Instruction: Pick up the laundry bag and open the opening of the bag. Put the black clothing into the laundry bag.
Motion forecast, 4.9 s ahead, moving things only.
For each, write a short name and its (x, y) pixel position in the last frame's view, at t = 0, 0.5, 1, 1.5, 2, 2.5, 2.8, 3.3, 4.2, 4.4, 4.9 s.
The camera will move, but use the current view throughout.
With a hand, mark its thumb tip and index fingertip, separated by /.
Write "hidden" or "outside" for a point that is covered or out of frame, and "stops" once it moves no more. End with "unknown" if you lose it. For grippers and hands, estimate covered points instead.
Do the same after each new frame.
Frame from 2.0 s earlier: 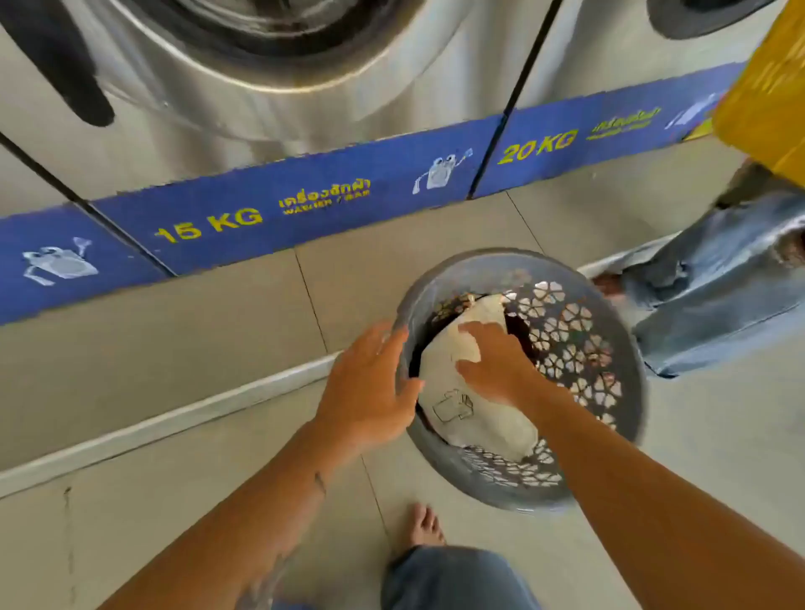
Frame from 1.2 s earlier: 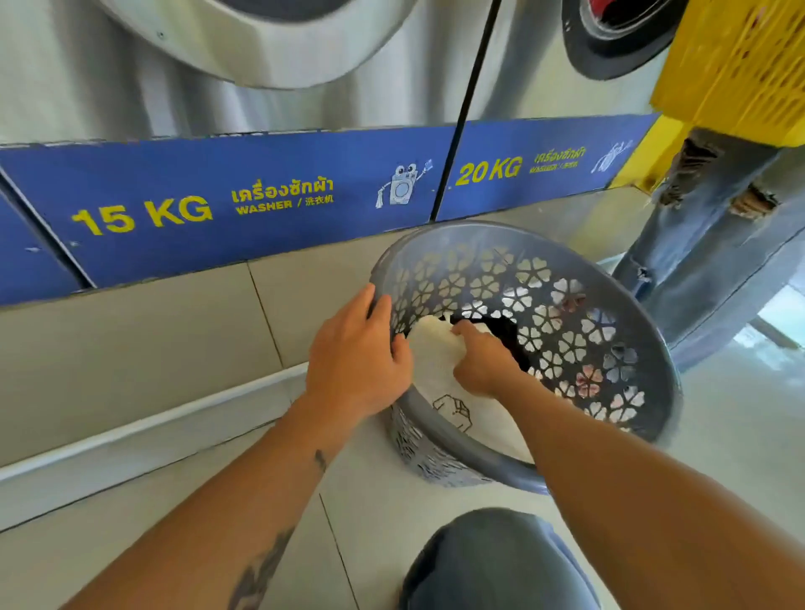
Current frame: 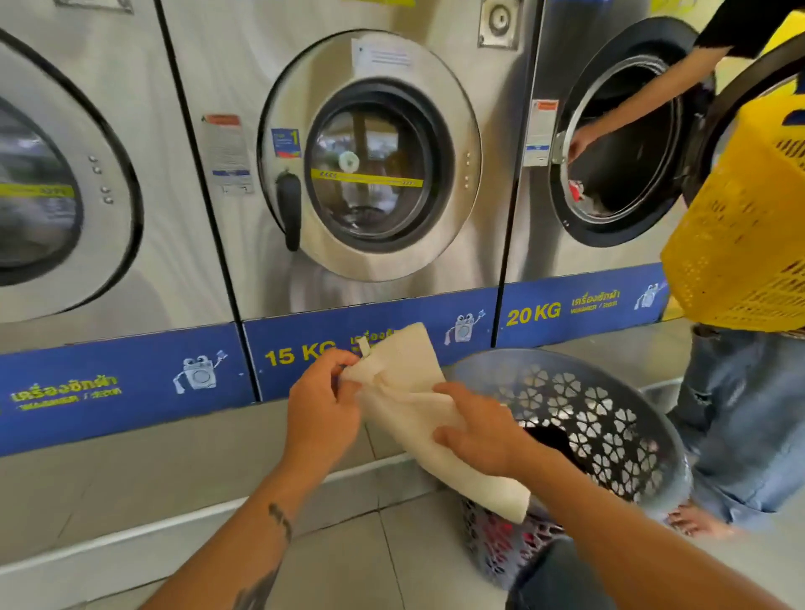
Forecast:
white mesh laundry bag: (425, 413) (343, 379) (354, 466) (337, 484) (336, 510) (357, 485) (368, 506) (387, 493) (403, 501) (395, 506) (387, 504)
black garment: (553, 443) (553, 443) (553, 443) (553, 443) (553, 443) (553, 443) (553, 443) (553, 443) (532, 476) (524, 477) (534, 478)
left hand: (352, 379)/(364, 368) (279, 384)/(258, 344) (324, 468)/(326, 414) (327, 417)/(318, 431) (309, 429)/(312, 421) (339, 465)/(352, 414) (368, 444)/(393, 427) (381, 421)/(395, 420) (406, 470)/(417, 430) (401, 476)/(402, 425) (379, 465)/(389, 424)
right hand: (434, 433)/(435, 389) (381, 413)/(360, 408) (386, 440)/(367, 443) (389, 461)/(383, 441) (379, 448)/(378, 436) (388, 443)/(376, 433) (403, 435)/(394, 425) (507, 441)/(492, 422) (501, 490)/(493, 461) (509, 499)/(484, 442) (507, 514)/(486, 467)

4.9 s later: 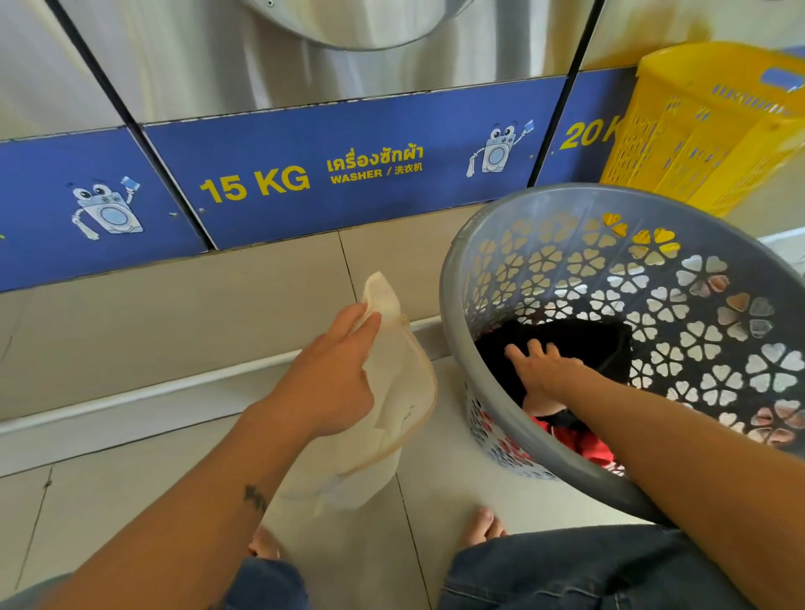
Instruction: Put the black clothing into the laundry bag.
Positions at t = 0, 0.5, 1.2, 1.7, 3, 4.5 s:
white mesh laundry bag: (371, 428) (365, 424) (369, 431) (363, 435) (348, 406) (365, 404)
black garment: (566, 358) (571, 363) (560, 386) (564, 341) (434, 352) (463, 360)
left hand: (361, 368)/(377, 306) (359, 368)/(365, 313) (362, 371)/(367, 318) (353, 362)/(380, 325) (352, 245)/(379, 231) (378, 263)/(404, 244)
right hand: (529, 406)/(508, 347) (536, 408)/(506, 335) (512, 384)/(499, 354) (556, 285)/(545, 251) (435, 340)/(426, 253) (502, 411)/(495, 307)

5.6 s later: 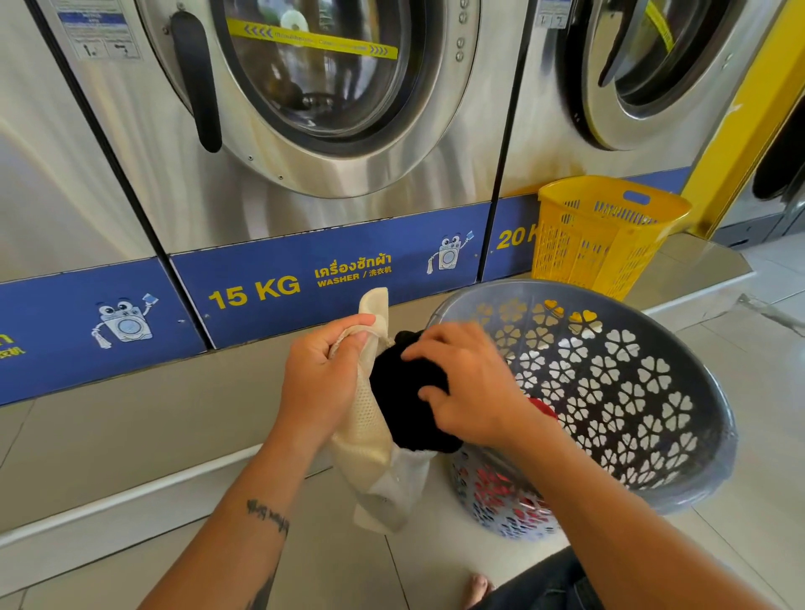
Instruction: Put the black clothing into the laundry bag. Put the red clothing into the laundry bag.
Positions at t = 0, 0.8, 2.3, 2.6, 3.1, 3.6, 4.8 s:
white mesh laundry bag: (371, 440) (366, 426) (381, 489) (382, 502) (378, 479) (381, 480) (386, 473)
black garment: (409, 396) (393, 446) (410, 453) (404, 461) (405, 446) (407, 448) (418, 443)
red garment: (541, 410) (541, 410) (541, 410) (541, 410) (477, 406) (477, 408) (488, 382)
left hand: (358, 329)/(378, 317) (386, 328)/(405, 308) (365, 380)/(375, 369) (359, 397)/(366, 388) (367, 392)/(376, 382) (364, 396)/(377, 394) (381, 375)/(392, 367)
right hand: (422, 393)/(404, 347) (377, 414)/(352, 404) (476, 370)/(456, 355) (504, 422)/(484, 389) (506, 469)/(486, 409) (489, 440)/(502, 442) (514, 416)/(497, 410)

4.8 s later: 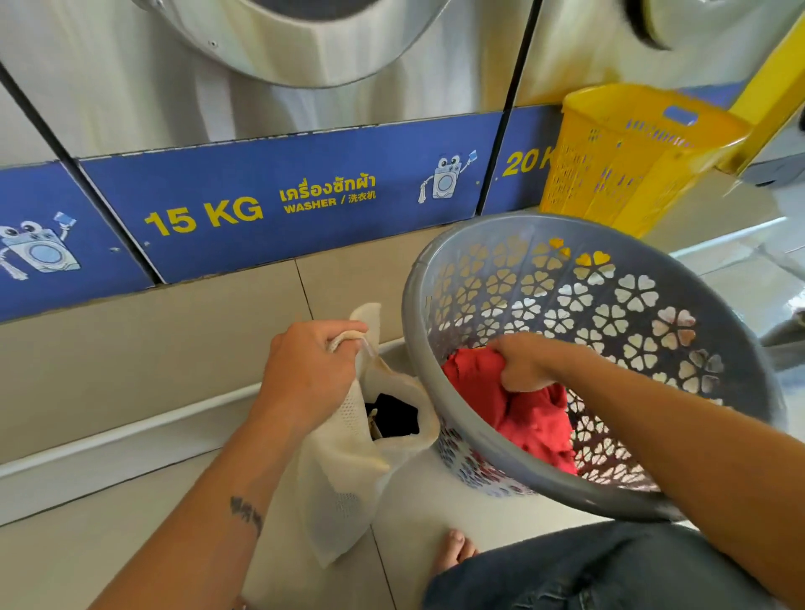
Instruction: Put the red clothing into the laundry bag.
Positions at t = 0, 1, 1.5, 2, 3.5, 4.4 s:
white mesh laundry bag: (352, 453) (281, 422) (271, 435) (295, 426) (248, 410) (264, 406)
red garment: (516, 409) (508, 411) (436, 360) (455, 357) (289, 381) (315, 358)
left hand: (349, 331)/(366, 321) (323, 235)/(343, 231) (261, 253)/(282, 248) (275, 248)/(298, 241) (255, 203)/(281, 198) (264, 246)/(295, 242)
right hand: (511, 378)/(491, 368) (325, 366)/(304, 363) (327, 387)/(307, 356) (321, 379)/(319, 419) (301, 394)/(311, 292) (290, 381)/(275, 365)

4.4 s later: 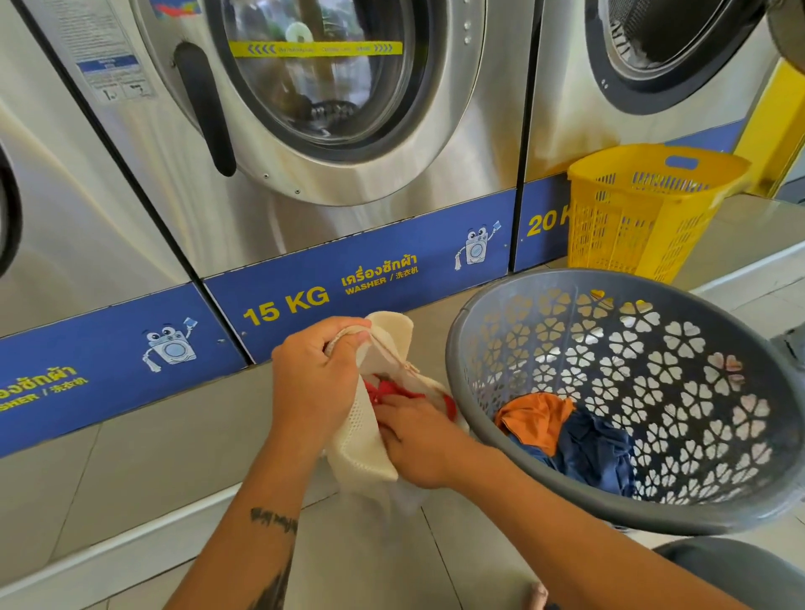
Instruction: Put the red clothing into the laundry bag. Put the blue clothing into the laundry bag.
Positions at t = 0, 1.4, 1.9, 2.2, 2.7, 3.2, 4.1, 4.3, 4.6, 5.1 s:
white mesh laundry bag: (362, 440) (424, 488) (426, 469) (424, 468) (425, 471) (425, 460) (409, 417) (406, 435) (402, 435) (380, 394)
red garment: (400, 395) (446, 448) (438, 434) (436, 435) (437, 435) (438, 431) (431, 380) (434, 398) (435, 398) hidden
blue garment: (591, 453) (591, 453) (591, 453) (591, 453) (584, 471) (578, 465) (579, 433) (580, 397) (516, 365) (451, 438)
orange garment: (536, 419) (536, 419) (536, 419) (536, 419) (536, 419) (536, 419) (518, 411) (517, 404) (502, 387) (472, 354)
left hand: (353, 326)/(373, 321) (399, 374)/(420, 373) (401, 389)/(417, 388) (394, 390)/(410, 391) (400, 394)/(413, 393) (406, 396)/(420, 400) (365, 305)/(384, 294) (362, 314)/(379, 305) (355, 301)/(370, 292) (387, 282)/(405, 279)
right hand: (373, 427)/(357, 418) (540, 406)/(523, 394) (519, 424)/(520, 417) (513, 471)/(505, 451) (591, 457)/(595, 454) (567, 477)/(580, 424) (580, 399)/(577, 387) (594, 349)/(598, 341) (537, 326)/(530, 317) (383, 386)/(378, 393)

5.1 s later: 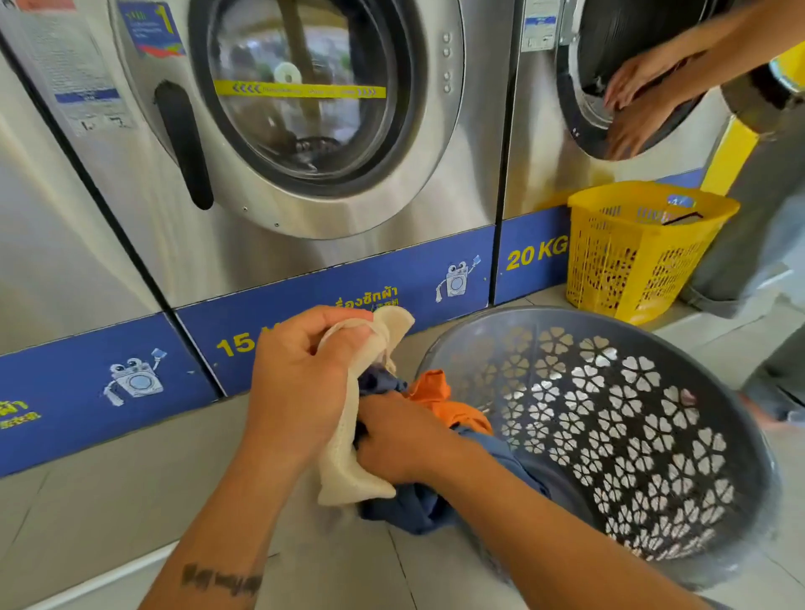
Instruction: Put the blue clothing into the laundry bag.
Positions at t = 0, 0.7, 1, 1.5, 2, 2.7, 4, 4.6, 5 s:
white mesh laundry bag: (346, 447) (344, 485) (349, 494) (350, 498) (336, 512) (318, 512) (301, 535) (268, 555) (314, 562)
blue garment: (421, 491) (444, 484) (445, 479) (431, 475) (372, 444) (346, 456) (302, 430) (319, 499) (339, 473)
orange garment: (443, 402) (425, 407) (494, 365) (509, 492) stops
left hand: (357, 327)/(375, 325) (324, 347)/(339, 343) (334, 354)/(349, 349) (338, 351)/(351, 345) (330, 345)/(346, 342) (257, 351)/(270, 343) (277, 356)/(293, 356) (280, 393)/(295, 387) (293, 417)/(310, 411)
right hand: (354, 431)/(348, 438) (439, 424)/(424, 416) (543, 348)/(533, 330) (504, 494)/(467, 446) (373, 419)/(361, 399) (342, 451)/(363, 416) (315, 449)/(310, 413) (322, 503)/(327, 512) (362, 492)/(351, 503)

